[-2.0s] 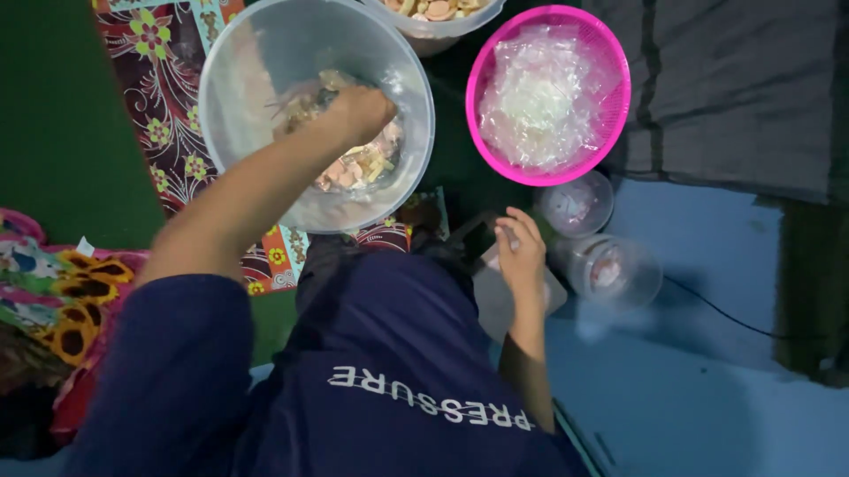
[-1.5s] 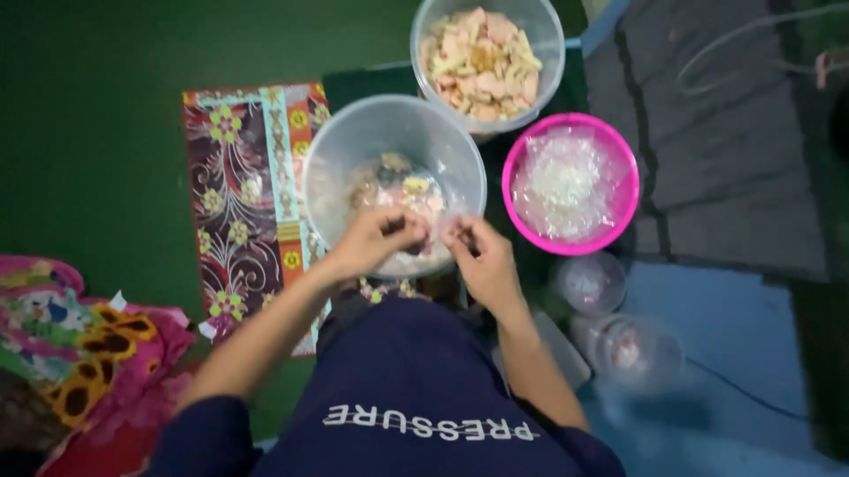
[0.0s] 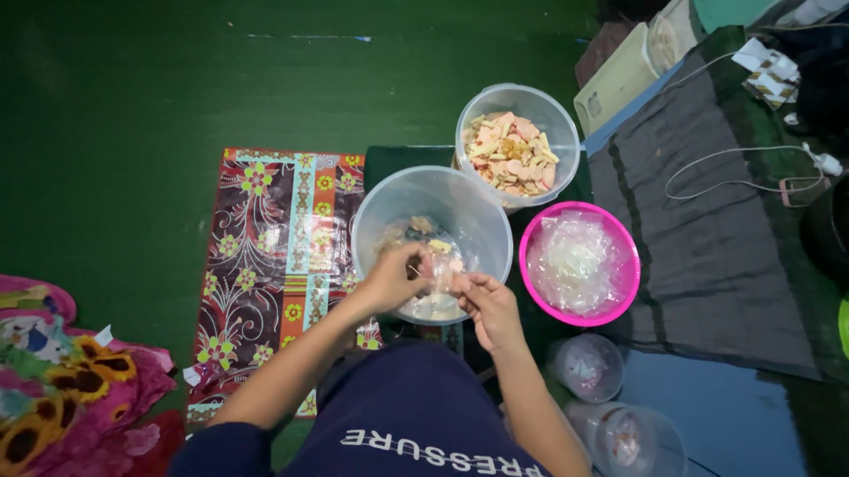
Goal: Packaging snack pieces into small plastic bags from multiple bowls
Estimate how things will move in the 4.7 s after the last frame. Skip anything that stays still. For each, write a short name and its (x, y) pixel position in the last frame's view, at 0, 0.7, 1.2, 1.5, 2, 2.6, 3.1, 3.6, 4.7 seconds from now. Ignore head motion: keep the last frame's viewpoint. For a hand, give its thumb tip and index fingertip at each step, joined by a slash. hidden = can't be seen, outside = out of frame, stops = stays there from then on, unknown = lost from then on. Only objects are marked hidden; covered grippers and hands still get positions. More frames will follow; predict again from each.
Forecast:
small clear snack bag: (444, 274) (524, 168) (538, 143) (578, 185) (576, 254) hidden hidden hidden hidden
small clear snack bag: hidden hidden hidden hidden hidden (433, 240) (452, 262) (484, 285) (471, 298)
empty clear plastic bag: hidden hidden hidden hidden hidden hidden hidden (425, 260) (551, 269)
left hand: (431, 282)/(428, 267) (405, 262)/(396, 252) (362, 276)/(355, 274) (365, 272)/(358, 270) (418, 244)/(430, 236) (443, 229)/(445, 216) (446, 254)/(433, 224) (428, 271)/(421, 263) (469, 302)/(462, 286)
right hand: (466, 284)/(469, 278) (544, 164)/(550, 165) (561, 127)/(555, 127) (594, 194)/(591, 182) (573, 278)/(582, 257) (545, 329)/(556, 319) (459, 275)/(470, 263) (492, 280)/(498, 277) (552, 275)/(560, 280)

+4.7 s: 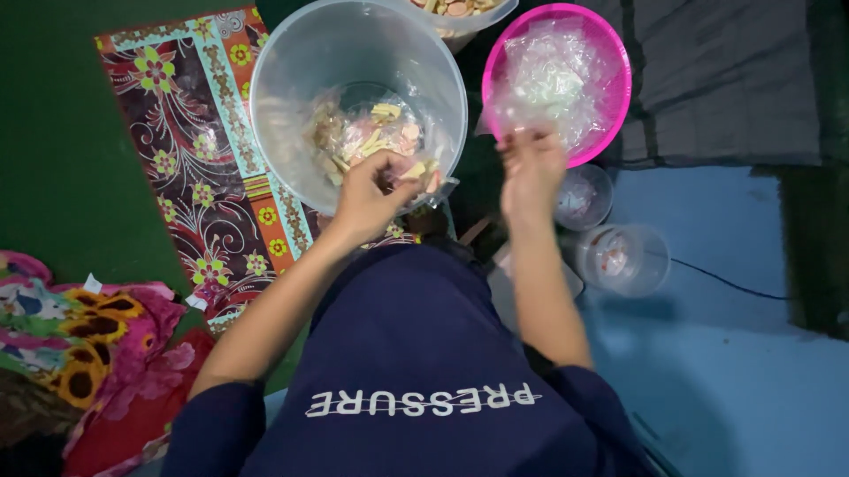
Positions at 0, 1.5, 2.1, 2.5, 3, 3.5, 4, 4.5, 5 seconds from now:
small clear snack bag: (422, 178) (405, 172) (393, 177) (397, 153) outside outside outside outside (565, 91)
left hand: (421, 184)/(409, 166) (386, 175)/(380, 170) (376, 170)/(369, 173) (379, 158)/(363, 153) (357, 162)/(342, 163) (319, 188)/(307, 188) (331, 172)/(319, 178) (338, 172)/(328, 176) outside
right hand: (517, 124)/(526, 128) (423, 157)/(439, 137) (408, 184)/(409, 184) (414, 156)/(416, 141) (500, 8)/(494, 19) outside outside outside (546, 128)/(554, 106)

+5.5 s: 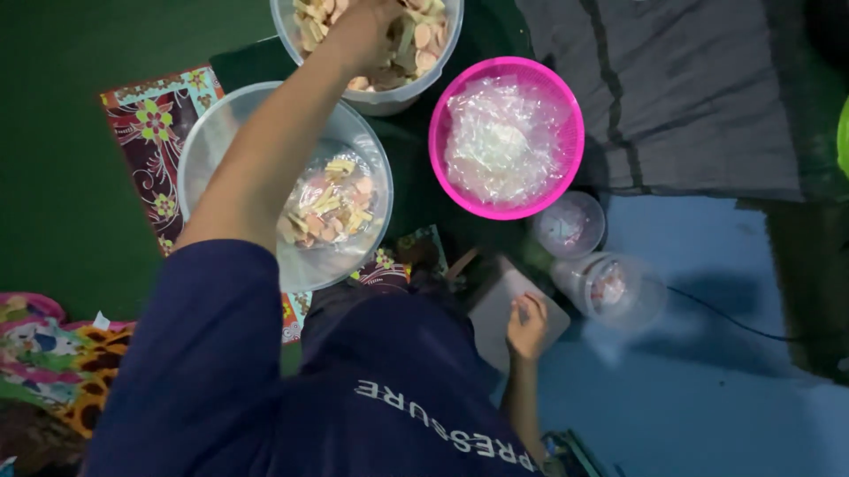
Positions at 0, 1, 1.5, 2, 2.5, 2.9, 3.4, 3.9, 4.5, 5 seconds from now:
small clear snack bag: hidden (341, 175) (303, 225) (279, 211) (254, 230) (296, 237) (269, 206) (298, 157) (375, 24) (489, 96)
small clear snack bag: hidden hidden hidden hidden (352, 232) (345, 250) (335, 275) (342, 221) (446, 170) (510, 139)
left hand: (374, 58)/(388, 20) (335, 169)/(332, 174) (284, 222)/(284, 222) (260, 232)/(253, 221) (271, 246)/(266, 242) (290, 246)/(281, 250) (243, 209)/(225, 202) (251, 186)/(237, 164) (229, 233)/(228, 227) (240, 244)/(237, 230)
right hand: (516, 301)/(517, 296) (440, 269)/(442, 264) (307, 222)/(326, 191) (323, 199)/(334, 188) (352, 203)/(346, 201) (309, 238)/(312, 236) (301, 220)/(299, 204) (324, 161)/(319, 157) outside (511, 89)/(510, 96)

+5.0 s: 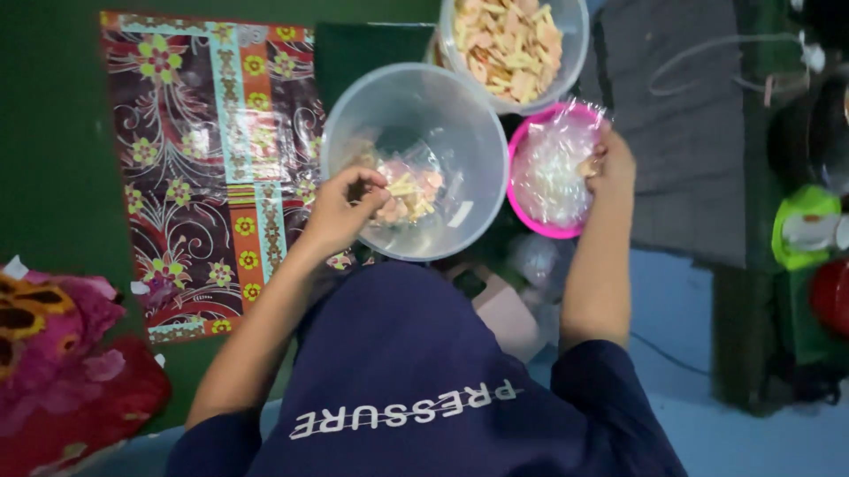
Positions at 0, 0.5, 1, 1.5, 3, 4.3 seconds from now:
small clear snack bag: (581, 126) (567, 170) hidden hidden hidden hidden
small clear snack bag: (589, 166) (535, 220) (468, 205) (441, 216) (520, 155) (557, 77)
left hand: (385, 194)/(384, 181) (460, 223)/(458, 199) (474, 212)/(464, 185) (426, 219)/(435, 214) (419, 206)/(408, 192) (423, 212)/(414, 211)
right hand: (604, 126)/(599, 131) (556, 191)/(565, 171) (483, 200)/(487, 195) (457, 208)/(457, 202) (525, 150)/(524, 158) (583, 72)/(590, 68)

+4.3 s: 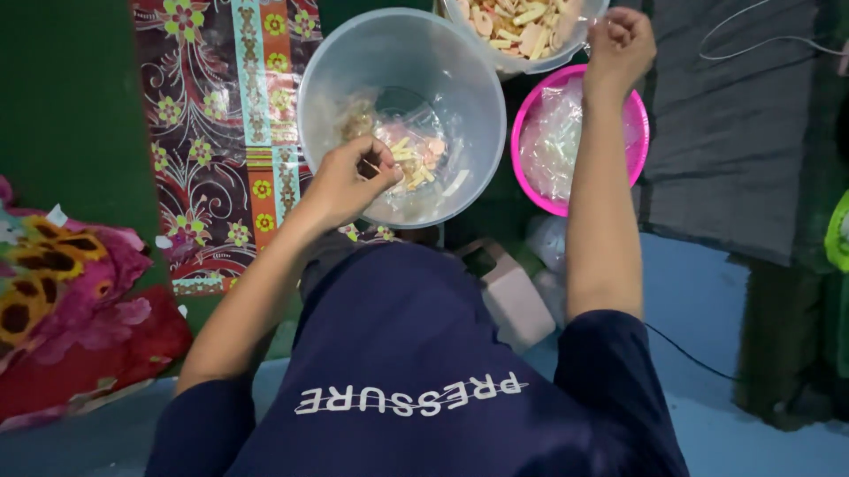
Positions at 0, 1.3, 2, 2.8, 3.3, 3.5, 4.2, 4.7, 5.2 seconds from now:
small clear snack bag: hidden (421, 127) (407, 149) (413, 153) (442, 150) (451, 146) (513, 153) (680, 158) (605, 137)
left hand: (399, 171)/(389, 169) (409, 145)/(395, 131) (393, 162)/(395, 158) (387, 156)/(406, 156) (424, 152)/(423, 152) (439, 145)/(450, 139) (506, 142)/(506, 133) (508, 26)/(510, 9) (396, 164)/(400, 121)
right hand: (605, 21)/(612, 15) (524, 195)/(535, 182) (420, 152)/(444, 129) (407, 160)/(423, 151) (454, 164)/(462, 140) (455, 164)/(463, 143) (516, 158)/(516, 156) (643, 189)/(654, 178) (570, 169)/(585, 144)

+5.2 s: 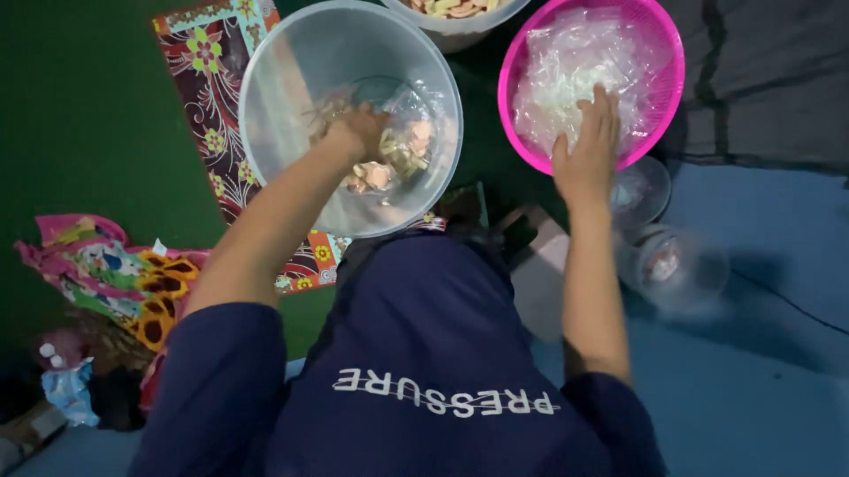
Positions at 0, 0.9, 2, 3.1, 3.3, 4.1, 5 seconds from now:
small clear snack bag: (382, 139) (369, 160) (379, 151) outside outside (576, 69) hidden
left hand: (388, 165)/(385, 118) (353, 156)/(357, 124) (376, 181)/(389, 172) (302, 168)/(310, 158) (290, 179)/(296, 170) (402, 142)/(401, 130) (418, 99)/(419, 99)
right hand: (565, 136)/(576, 105) (387, 154)/(390, 148) (397, 176)/(410, 159) outside outside (567, 83)/(590, 53) (541, 85)/(542, 73)

